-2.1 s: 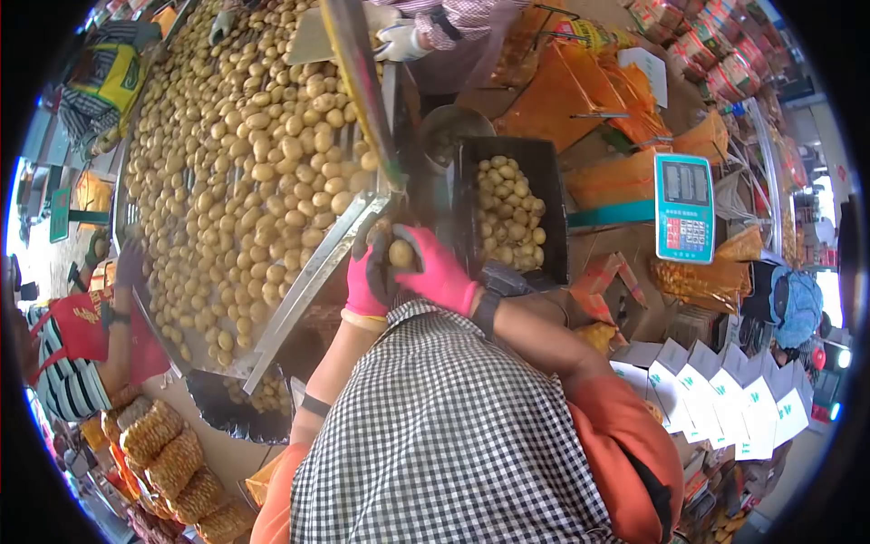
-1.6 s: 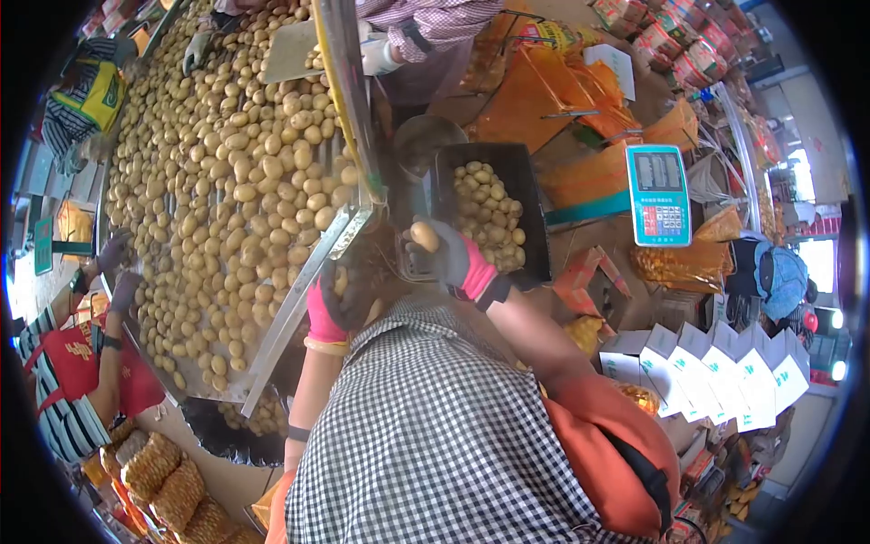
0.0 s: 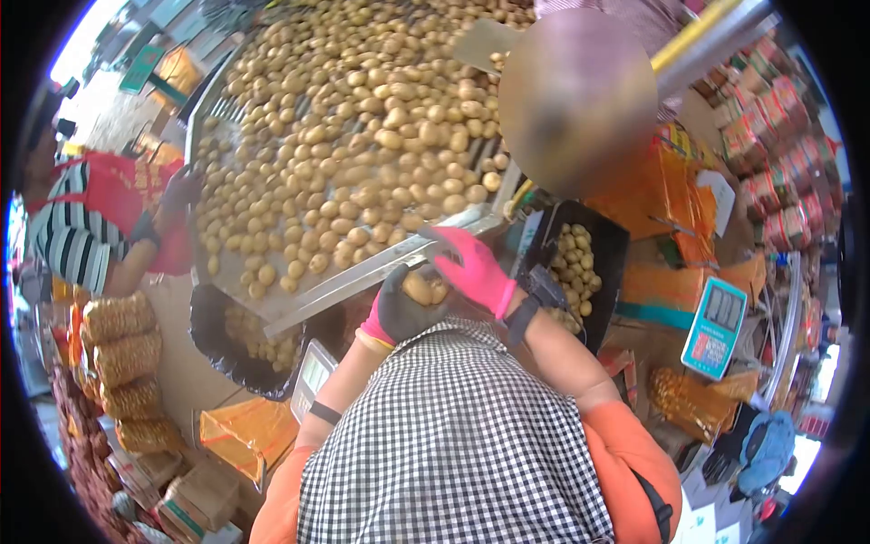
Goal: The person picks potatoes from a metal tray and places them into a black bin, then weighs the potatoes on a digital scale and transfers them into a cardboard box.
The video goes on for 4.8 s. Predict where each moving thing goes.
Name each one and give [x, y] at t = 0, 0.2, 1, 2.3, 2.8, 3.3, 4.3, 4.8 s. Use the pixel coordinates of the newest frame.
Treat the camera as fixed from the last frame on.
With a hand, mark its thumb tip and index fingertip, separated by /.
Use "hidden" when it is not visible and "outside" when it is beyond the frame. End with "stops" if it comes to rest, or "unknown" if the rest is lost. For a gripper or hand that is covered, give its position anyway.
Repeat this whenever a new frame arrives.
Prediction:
handful of potatoes: [424, 288] [386, 300] [341, 313] [303, 244] [327, 256] [340, 266] [329, 261] [326, 272]
handful of potatoes: hidden hidden hidden hidden hidden [349, 242] [379, 221] [533, 264]
left hand: [405, 269]/[446, 263] [410, 312]/[416, 287] [345, 319]/[346, 300] [314, 247]/[319, 225] [341, 260]/[334, 248] [351, 271]/[349, 254] [329, 254]/[337, 243] [328, 274]/[334, 250]
right hand: [432, 263]/[429, 228] [387, 240]/[391, 192] [335, 224]/[328, 206] [315, 210]/[303, 194] [337, 239]/[333, 214] [351, 236]/[346, 227] [368, 234]/[360, 217] [524, 241]/[516, 255]

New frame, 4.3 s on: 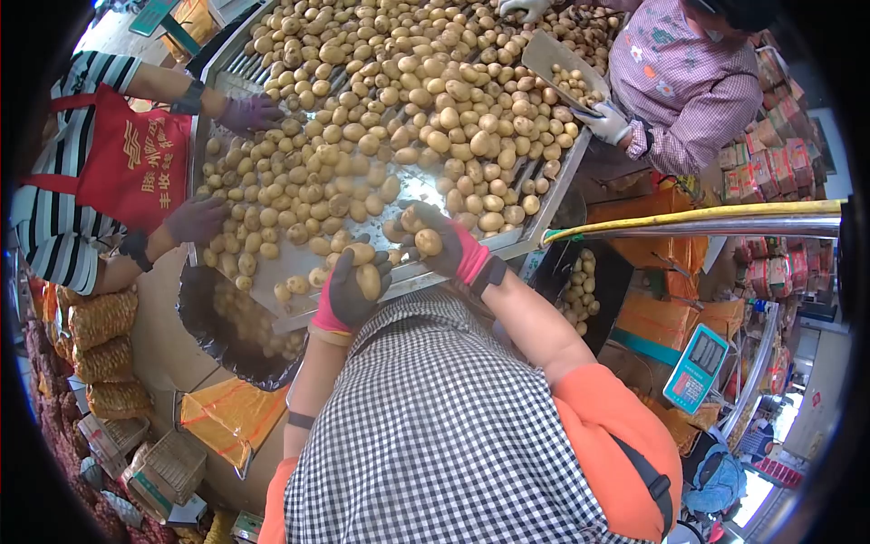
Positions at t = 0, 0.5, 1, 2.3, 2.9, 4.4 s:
handful of potatoes: [364, 269] [360, 281] [381, 293] [337, 325] [318, 356] [272, 306]
handful of potatoes: [421, 233] [564, 299] [520, 310] hidden hidden hidden
left hand: [367, 263]/[372, 249] [363, 286]/[369, 257] [390, 287]/[407, 271] [322, 320]/[334, 309] [299, 361]/[312, 340] [298, 301]/[268, 292]
right hand: [409, 245]/[400, 224] [560, 276]/[549, 287] [514, 304]/[508, 308] [310, 252]/[297, 238] [219, 282]/[215, 269] [329, 314]/[312, 278]

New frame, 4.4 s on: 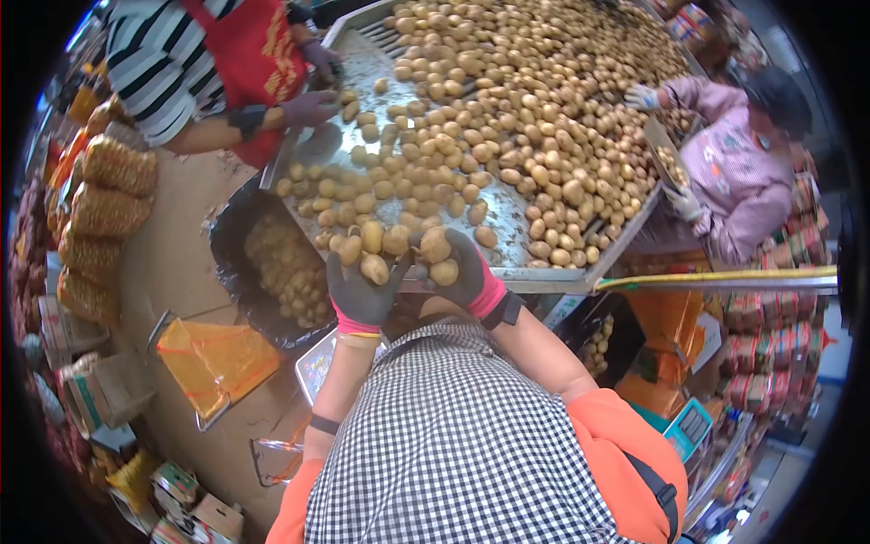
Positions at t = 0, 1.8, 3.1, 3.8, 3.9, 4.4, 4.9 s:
handful of potatoes: [371, 250] [592, 349] [592, 370] [596, 363] [601, 366] [598, 341] [556, 312]
yellow potato: [435, 245] hidden [684, 393] hidden hidden hidden hidden
yellow potato: [443, 271] hidden [667, 408] [690, 421] [671, 402] [606, 356] [607, 327]
left hand: [400, 256]/[376, 234] [598, 333]/[598, 343] [606, 354]/[603, 358] [604, 340]/[611, 355] [609, 343]/[616, 358] [599, 351]/[610, 330] [561, 298]/[569, 301]
right hand: [425, 280]/[421, 240] [606, 364]/[614, 351] [682, 403]/[685, 397] [702, 422]/[698, 411] [686, 406]/[681, 394] [614, 358]/[621, 340] [615, 337]/[604, 313]

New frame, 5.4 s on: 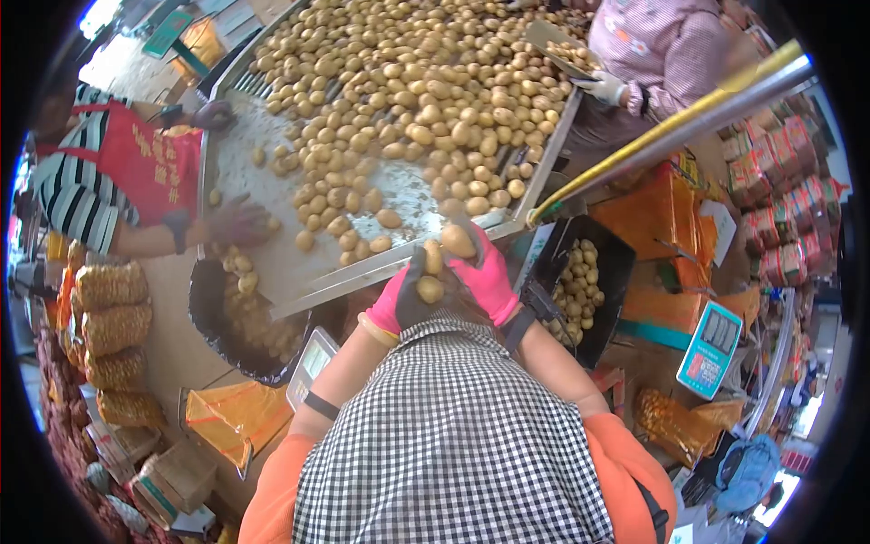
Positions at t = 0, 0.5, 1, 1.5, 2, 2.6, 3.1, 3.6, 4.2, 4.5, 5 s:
handful of potatoes: [431, 275] [306, 288] [286, 303] [299, 271] [316, 214] hidden hidden hidden hidden hidden hidden
yellow potato: [458, 241] [360, 185] [313, 220] [345, 192] [341, 185] [342, 185] [345, 188] hidden hidden hidden hidden
handful of potatoes: hidden hidden hidden hidden hidden hidden hidden hidden hidden [264, 231] [288, 277]
left hand: [447, 281]/[449, 259] [291, 274]/[314, 262] [269, 293]/[285, 275] [291, 261]/[301, 249] [319, 213]/[316, 205] [250, 292]/[239, 286] [206, 457]/[203, 454] [222, 374]/[214, 374] [283, 253]/[265, 237] [265, 230]/[264, 220] [274, 272]/[289, 253]
right hand: [446, 263]/[456, 221] [351, 205]/[362, 176] [315, 238]/[310, 205] [351, 205]/[339, 178] [345, 197]/[334, 175] [348, 196]/[334, 175] [358, 198]/[347, 166] [352, 256]/[330, 212] [343, 208]/[330, 182] [282, 217]/[274, 192] [274, 233]/[260, 210]

